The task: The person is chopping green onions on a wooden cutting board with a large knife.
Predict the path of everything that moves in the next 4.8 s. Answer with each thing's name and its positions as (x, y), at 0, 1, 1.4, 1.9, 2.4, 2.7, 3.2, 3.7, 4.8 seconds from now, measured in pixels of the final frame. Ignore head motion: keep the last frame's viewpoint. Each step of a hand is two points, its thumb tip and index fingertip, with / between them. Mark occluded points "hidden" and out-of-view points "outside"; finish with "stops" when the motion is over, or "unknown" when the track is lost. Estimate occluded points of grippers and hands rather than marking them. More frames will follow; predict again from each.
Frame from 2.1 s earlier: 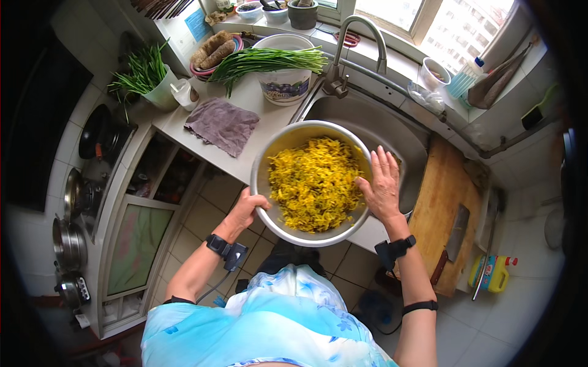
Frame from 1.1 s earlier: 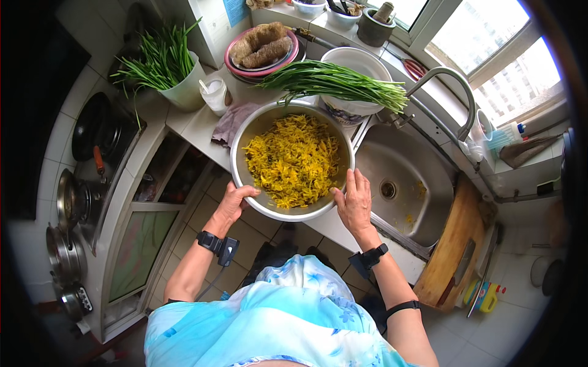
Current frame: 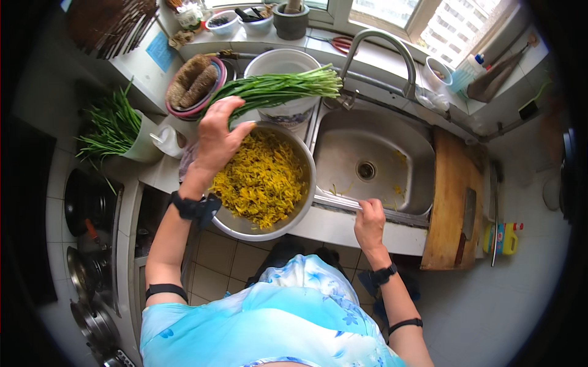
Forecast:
bunch of green onions: (274, 88) (276, 88) (273, 90) (296, 70) (471, 165) (484, 178) (434, 197) (431, 200) (429, 198)
cleaver with dark red handle: (468, 220) (468, 220) (468, 220) (468, 220) (468, 220) (469, 218) (482, 227) (486, 228) (488, 223)
left hand: (248, 121)/(241, 101) (299, 106)/(306, 66) (304, 108)/(301, 91) (319, 87)/(319, 75) (486, 182)/(490, 171) (496, 190)/(500, 180) (449, 216)/(453, 207) (442, 174)/(443, 167) (441, 222)/(454, 193)
right hand: (363, 211)/(360, 204) (383, 245)/(385, 244) (389, 250)/(391, 249) (430, 241)/(433, 239) (446, 246)/(455, 245) (444, 246)/(452, 247) (461, 253)/(462, 252) (464, 250)/(462, 256) (463, 245)/(462, 250)

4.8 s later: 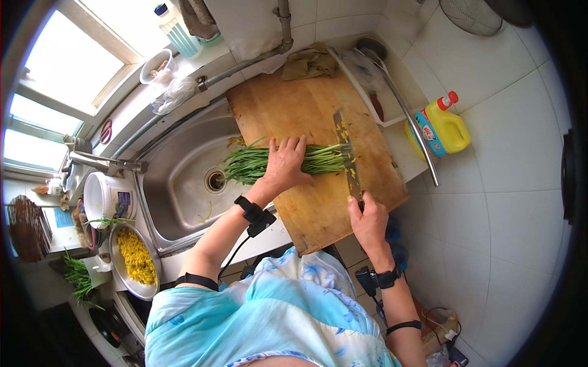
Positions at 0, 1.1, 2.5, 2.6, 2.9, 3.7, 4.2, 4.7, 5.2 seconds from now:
cleaver with dark red handle: (349, 158) (366, 154) (351, 156) (351, 156) (346, 156) (350, 155) (354, 163) (343, 157) (351, 169)
left hand: (310, 183)/(304, 137) (336, 161)/(330, 140) (334, 151)/(331, 153) stops
right hand: (350, 198)/(357, 203) (364, 195)/(370, 200) (356, 194)/(361, 199) (356, 196)/(361, 200) (352, 195)/(357, 200) (352, 195)/(357, 198) (356, 205)/(360, 210) (348, 202)/(353, 205) (355, 211)/(358, 216)

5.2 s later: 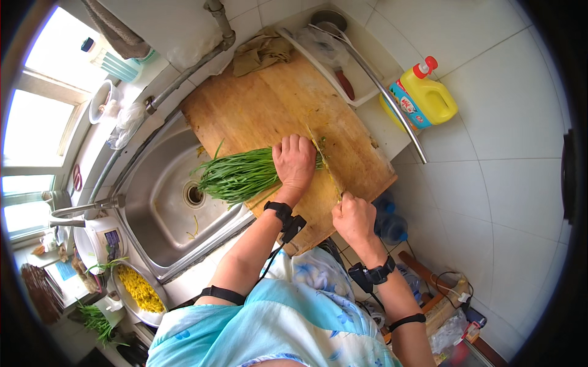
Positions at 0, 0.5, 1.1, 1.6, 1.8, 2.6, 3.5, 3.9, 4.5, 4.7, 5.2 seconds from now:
cleaver with dark red handle: (326, 164) (324, 158) (325, 153) (321, 159) (326, 152) (326, 149) (321, 153) (327, 160) (320, 149) stops
right hand: (340, 203)/(345, 207) (337, 198)/(342, 201) (334, 192)/(340, 197) (334, 200)/(338, 203) (333, 190)/(337, 192) (335, 193)/(340, 196) (331, 194)/(337, 199) (337, 206)/(343, 210) (327, 191)/(333, 195) (327, 190)/(333, 195) (333, 196)/(340, 200)

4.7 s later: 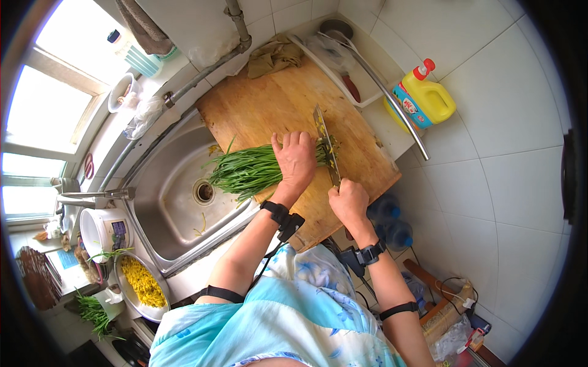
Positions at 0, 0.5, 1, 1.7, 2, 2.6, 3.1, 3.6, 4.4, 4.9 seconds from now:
cleaver with dark red handle: (327, 148) (329, 150) (325, 157) (330, 158) (325, 152) (326, 158) (328, 158) (323, 151) (322, 150) (329, 160)
right hand: (334, 188)/(339, 193) (339, 193)/(346, 197) (335, 198)/(340, 202) (339, 201)/(345, 203) (332, 191)/(338, 193) (335, 199)/(341, 202) (339, 200)/(345, 203) (332, 189)/(337, 192) (332, 189)/(337, 192) (338, 202)/(344, 205)

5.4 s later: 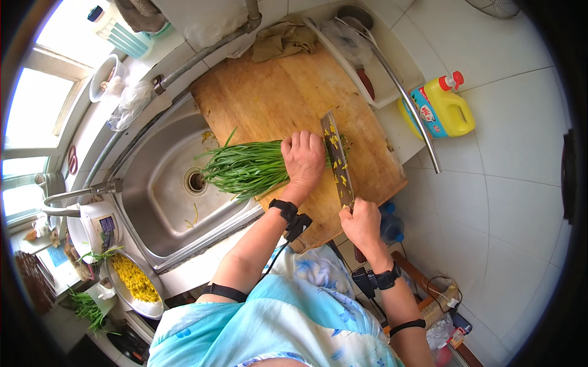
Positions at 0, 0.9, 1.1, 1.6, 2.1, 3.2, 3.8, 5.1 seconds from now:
cleaver with dark red handle: (338, 161) (336, 152) (338, 150) (343, 155) (333, 150) (339, 142) (329, 138) (338, 155)
right hand: (345, 207)/(351, 211) (338, 191)/(350, 195) (339, 189)/(350, 195) (351, 201)/(356, 206) (341, 193)/(345, 196) (346, 189)/(352, 193) (336, 184)/(342, 187) (346, 202)/(351, 206)

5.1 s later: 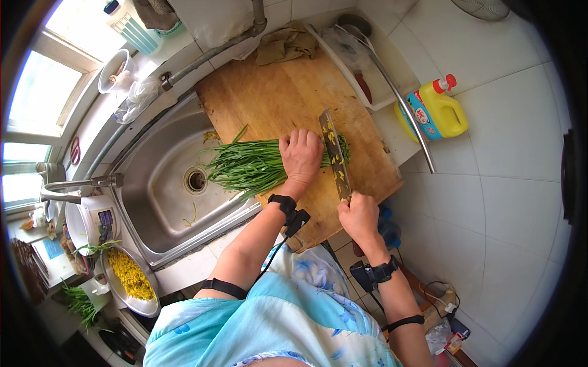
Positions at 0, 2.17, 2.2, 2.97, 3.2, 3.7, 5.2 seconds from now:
cleaver with dark red handle: (335, 156) (331, 141) (333, 140) (330, 139) (330, 148) (322, 137) (333, 157)
right hand: (343, 201)/(347, 205) (332, 184)/(337, 189) (334, 183)/(339, 188) (333, 183)/(337, 187) (337, 193)/(341, 196) (328, 183)/(333, 186) (341, 200)/(347, 204)

